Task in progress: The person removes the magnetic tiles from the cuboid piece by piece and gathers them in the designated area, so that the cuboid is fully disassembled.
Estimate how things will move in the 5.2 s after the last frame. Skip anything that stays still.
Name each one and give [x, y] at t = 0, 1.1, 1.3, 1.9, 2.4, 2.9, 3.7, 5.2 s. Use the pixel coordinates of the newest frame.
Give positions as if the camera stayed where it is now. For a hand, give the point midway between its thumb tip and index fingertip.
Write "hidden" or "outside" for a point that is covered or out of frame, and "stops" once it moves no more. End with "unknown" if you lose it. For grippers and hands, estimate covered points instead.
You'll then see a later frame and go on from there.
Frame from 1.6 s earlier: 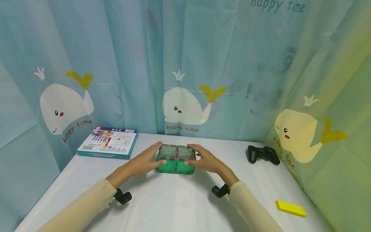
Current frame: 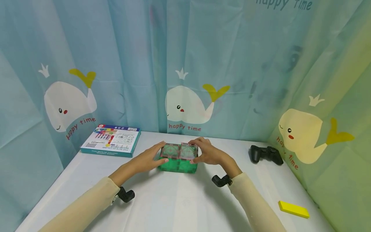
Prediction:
pink square magnetic tile: [188, 151] [221, 153] [231, 158] [241, 161] stops
green square magnetic tile: hidden hidden hidden hidden hidden [197, 159] [201, 160] [223, 159]
right hand: [196, 153] [230, 155] [241, 160] [251, 163] [246, 160] [207, 151] [209, 157] [234, 157]

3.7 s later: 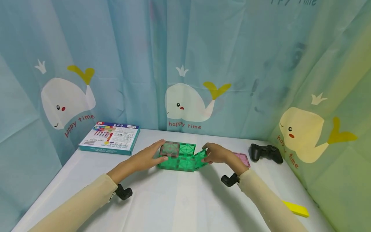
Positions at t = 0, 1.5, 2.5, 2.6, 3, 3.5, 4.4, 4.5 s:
green square magnetic tile: [201, 159] [223, 158] stops
green square magnetic tile: [186, 164] [186, 164] [186, 164] [186, 164] [186, 165] [186, 165] [205, 148] [211, 146]
right hand: [209, 156] [234, 156] [208, 149] [202, 156] [196, 164] [195, 165] [215, 147] [220, 143]

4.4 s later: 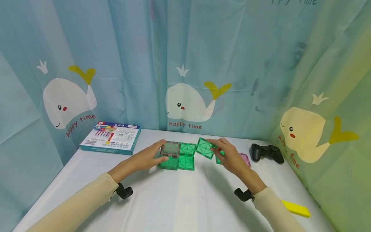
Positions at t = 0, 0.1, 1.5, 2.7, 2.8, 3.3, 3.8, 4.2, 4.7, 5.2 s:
green square magnetic tile: [205, 148] [211, 146] [206, 156] [204, 159] stops
green square magnetic tile: [187, 149] [187, 149] [187, 149] [187, 149] [187, 149] [187, 149] [192, 143] [200, 142] [229, 148] [249, 175]
right hand: [216, 147] [221, 143] [214, 152] [195, 147] [195, 147] [195, 146] [201, 140] [211, 139] [241, 144] [258, 166]

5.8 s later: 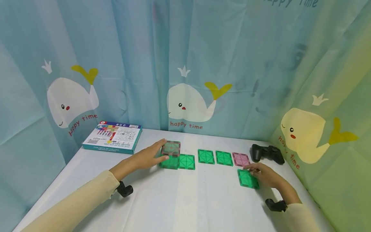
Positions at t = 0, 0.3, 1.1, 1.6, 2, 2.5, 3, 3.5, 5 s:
green square magnetic tile: [187, 162] [187, 162] [187, 162] [186, 161] [188, 161] [188, 161] [202, 160] [224, 171] [227, 178]
right hand: [255, 172] [254, 172] [205, 160] [195, 161] [194, 161] [196, 157] [212, 154] [232, 163] [221, 162]

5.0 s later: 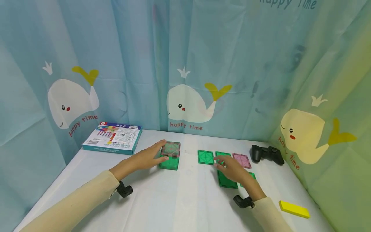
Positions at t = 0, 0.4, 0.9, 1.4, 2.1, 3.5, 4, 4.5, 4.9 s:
pink square magnetic tile: [171, 149] [171, 149] [171, 149] [171, 148] [177, 146] [205, 173] stops
right hand: [221, 163] [195, 145] [185, 143] [183, 145] [190, 142] [216, 169] [215, 171] [196, 161] [178, 162]

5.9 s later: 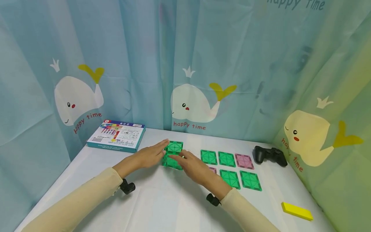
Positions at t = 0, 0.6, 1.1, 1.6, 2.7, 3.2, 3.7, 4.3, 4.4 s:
green square magnetic tile: [173, 162] [224, 172] [263, 207] [257, 210] [260, 203] stops
right hand: [182, 162] [234, 168] [271, 197] [264, 201] [217, 158] [185, 145] stops

